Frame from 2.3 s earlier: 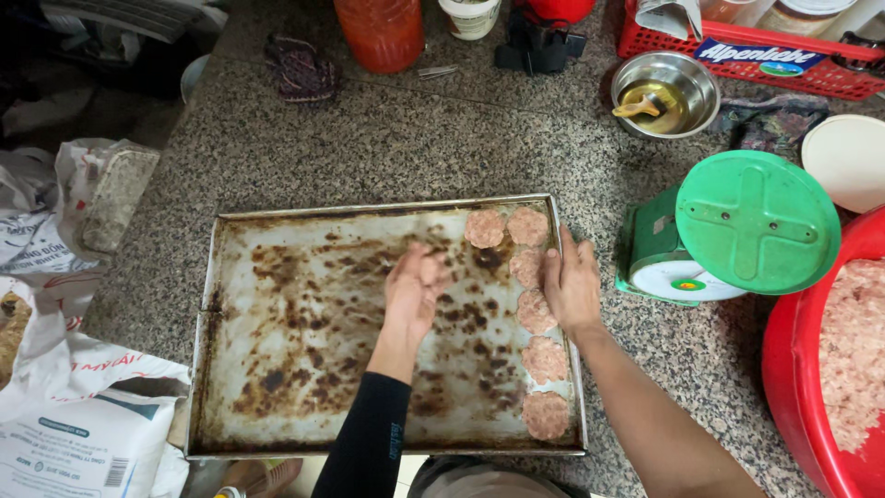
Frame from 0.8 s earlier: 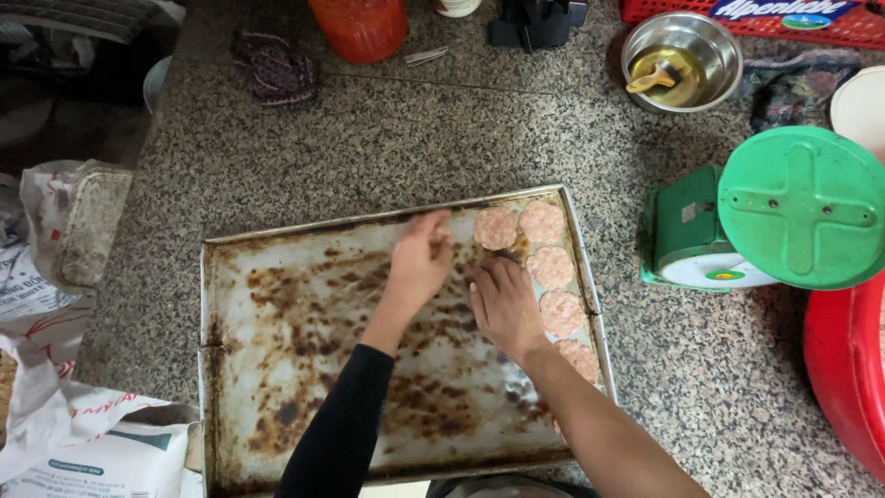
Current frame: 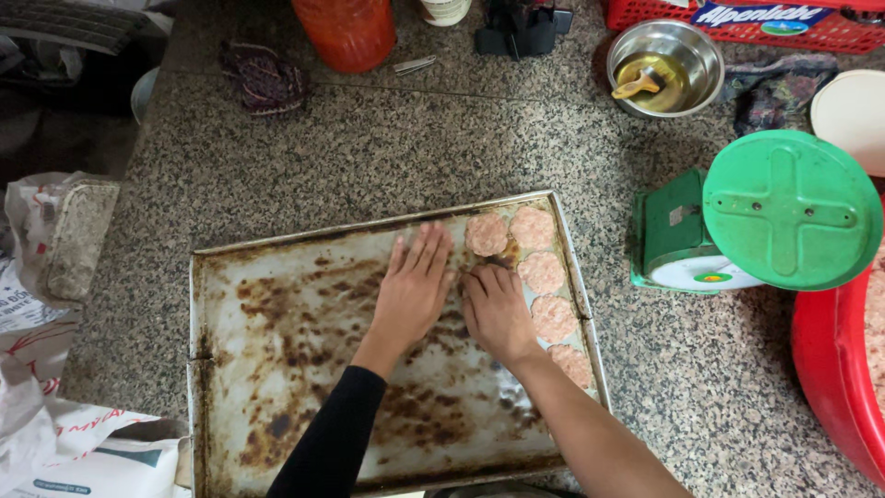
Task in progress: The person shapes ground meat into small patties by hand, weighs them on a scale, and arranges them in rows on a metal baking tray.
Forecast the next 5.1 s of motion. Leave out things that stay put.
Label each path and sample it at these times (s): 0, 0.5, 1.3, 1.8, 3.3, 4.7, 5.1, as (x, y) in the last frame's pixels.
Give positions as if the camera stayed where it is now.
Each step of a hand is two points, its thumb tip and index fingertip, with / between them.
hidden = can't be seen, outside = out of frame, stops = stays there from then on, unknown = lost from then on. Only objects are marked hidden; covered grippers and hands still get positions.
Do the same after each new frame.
left hand: (451, 273)/(445, 235) (450, 244)/(447, 210) (447, 252)/(444, 215) (447, 269)/(446, 237) (436, 254)/(434, 222) (449, 270)/(441, 229) (440, 250)/(441, 230)

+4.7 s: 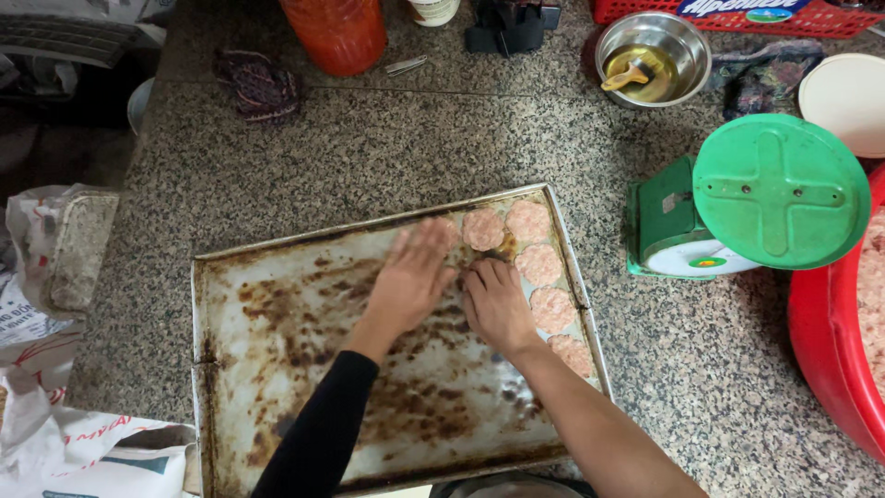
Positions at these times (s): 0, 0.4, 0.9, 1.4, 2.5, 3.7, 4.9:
ground meat patty: (440, 234) (439, 235) (440, 233) (437, 252) stops
left hand: (452, 268)/(443, 229) (443, 250)/(443, 230) (450, 273)/(446, 236) (424, 256)/(413, 223) outside outside (858, 395)/(849, 390)
right hand: (465, 295)/(465, 276) (463, 297)/(466, 282) (466, 296)/(466, 278) (467, 295)/(467, 280) outside outside outside

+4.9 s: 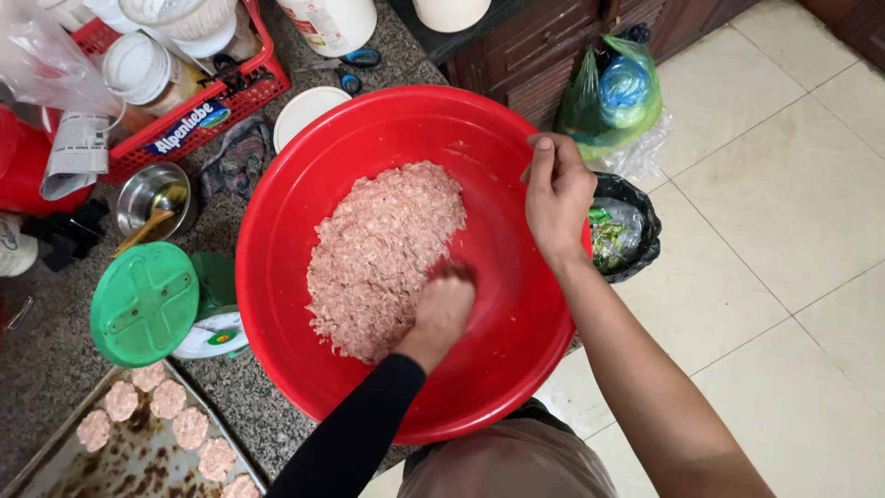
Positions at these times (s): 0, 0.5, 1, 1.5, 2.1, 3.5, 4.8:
metal baking tray: (131, 459) (131, 459) (131, 459) (131, 459) (131, 459) (131, 459) (147, 496)
ground meat patty: hidden hidden hidden (473, 285) (269, 302) (159, 317) outside
left hand: (454, 299)/(454, 297) (453, 283)/(459, 275) (449, 299)/(451, 291) (470, 288)/(475, 271) (282, 301)/(281, 288) (147, 308)/(147, 300) outside
right hand: (546, 137)/(531, 141) (541, 139)/(527, 142) (540, 139)/(527, 144) (537, 138)/(525, 143) (497, 169)/(490, 172) (290, 289)/(291, 289) (264, 381)/(261, 356)

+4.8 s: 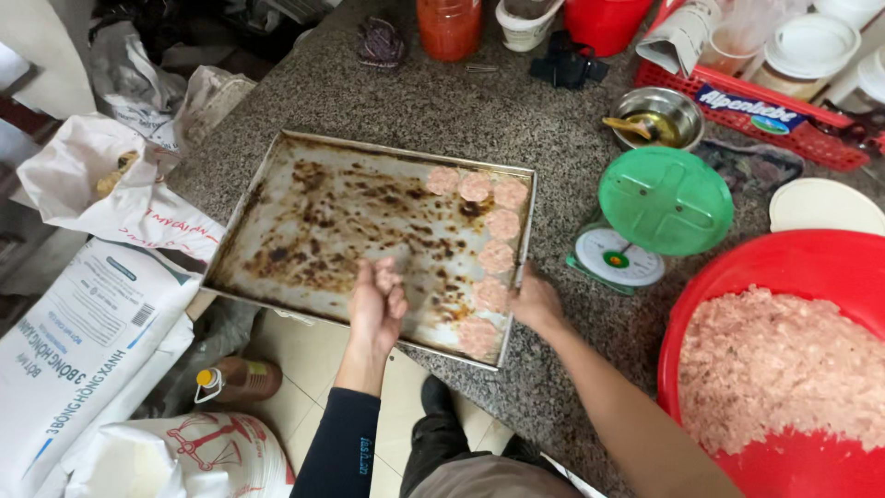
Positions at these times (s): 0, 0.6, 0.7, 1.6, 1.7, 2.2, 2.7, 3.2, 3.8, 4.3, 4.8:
ground meat patty: (386, 279) (373, 214) (372, 208) (365, 211) (366, 212) (373, 205) (381, 194) (395, 192) (410, 163) stops
left hand: (361, 258)/(389, 264) (363, 191)/(372, 203) (363, 186)/(376, 194) (351, 185)/(365, 202) (356, 183)/(365, 206) (363, 183)/(379, 194) (372, 179)/(387, 182) (394, 178)/(404, 177) (411, 168)/(413, 149) (418, 180)/(419, 161) (417, 197)/(414, 164)
right hand: (513, 287)/(527, 270) (457, 215)/(464, 201) (448, 221)/(458, 210) (434, 216)/(439, 204) (432, 212)/(437, 199) (433, 210)/(437, 200) (434, 214)/(439, 200) (435, 211)/(438, 197) (434, 211)/(441, 202) (434, 213)/(440, 199) (434, 219)/(441, 200)

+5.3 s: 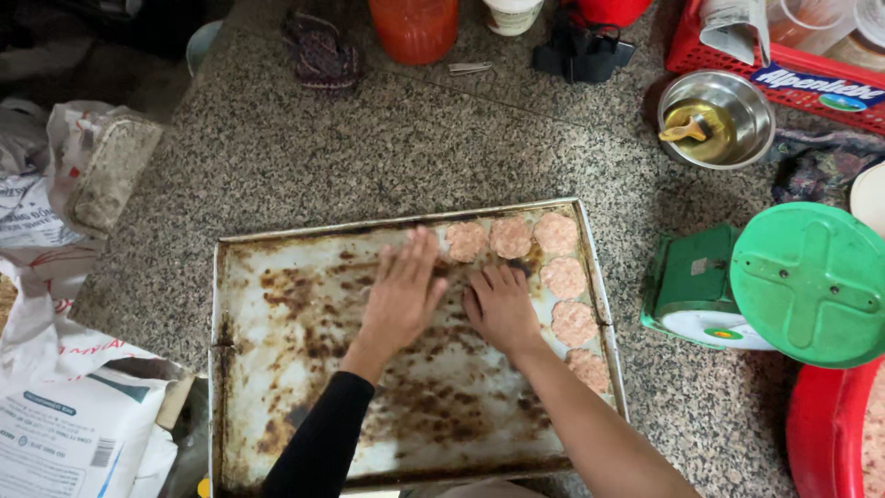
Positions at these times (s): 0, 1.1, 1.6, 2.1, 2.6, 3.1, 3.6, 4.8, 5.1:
left hand: (444, 281)/(429, 237) (451, 286)/(441, 250) (425, 265)/(425, 229) (450, 278)/(444, 241) (431, 270)/(428, 227) (441, 271)/(437, 234) (420, 247)/(427, 221) (435, 293)/(429, 249) (450, 278)/(449, 245)

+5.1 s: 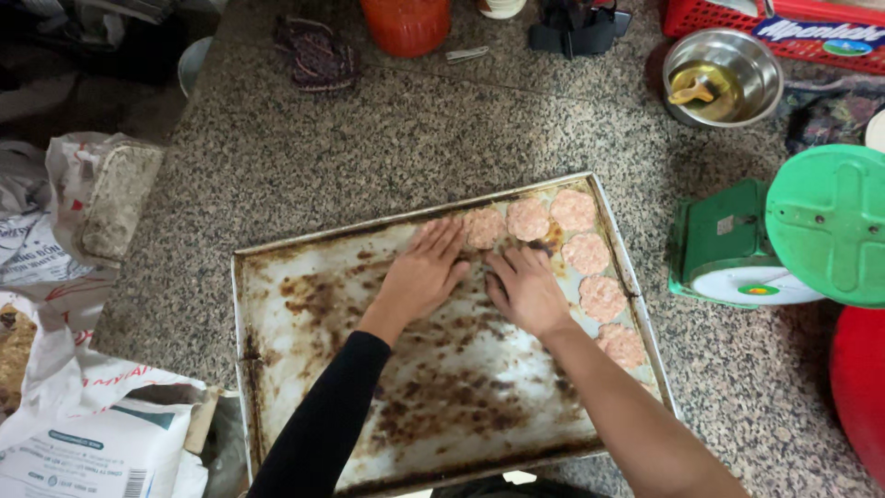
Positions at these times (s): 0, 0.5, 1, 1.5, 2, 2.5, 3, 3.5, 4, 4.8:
ground meat patty: (440, 235) (439, 241) (413, 247) stops
left hand: (466, 262)/(461, 230) (445, 265)/(439, 228) (502, 301)/(505, 282) outside outside outside outside outside outside outside
right hand: (490, 282)/(488, 256) (490, 284)/(488, 260) (700, 347)/(683, 317) outside outside outside outside outside outside outside

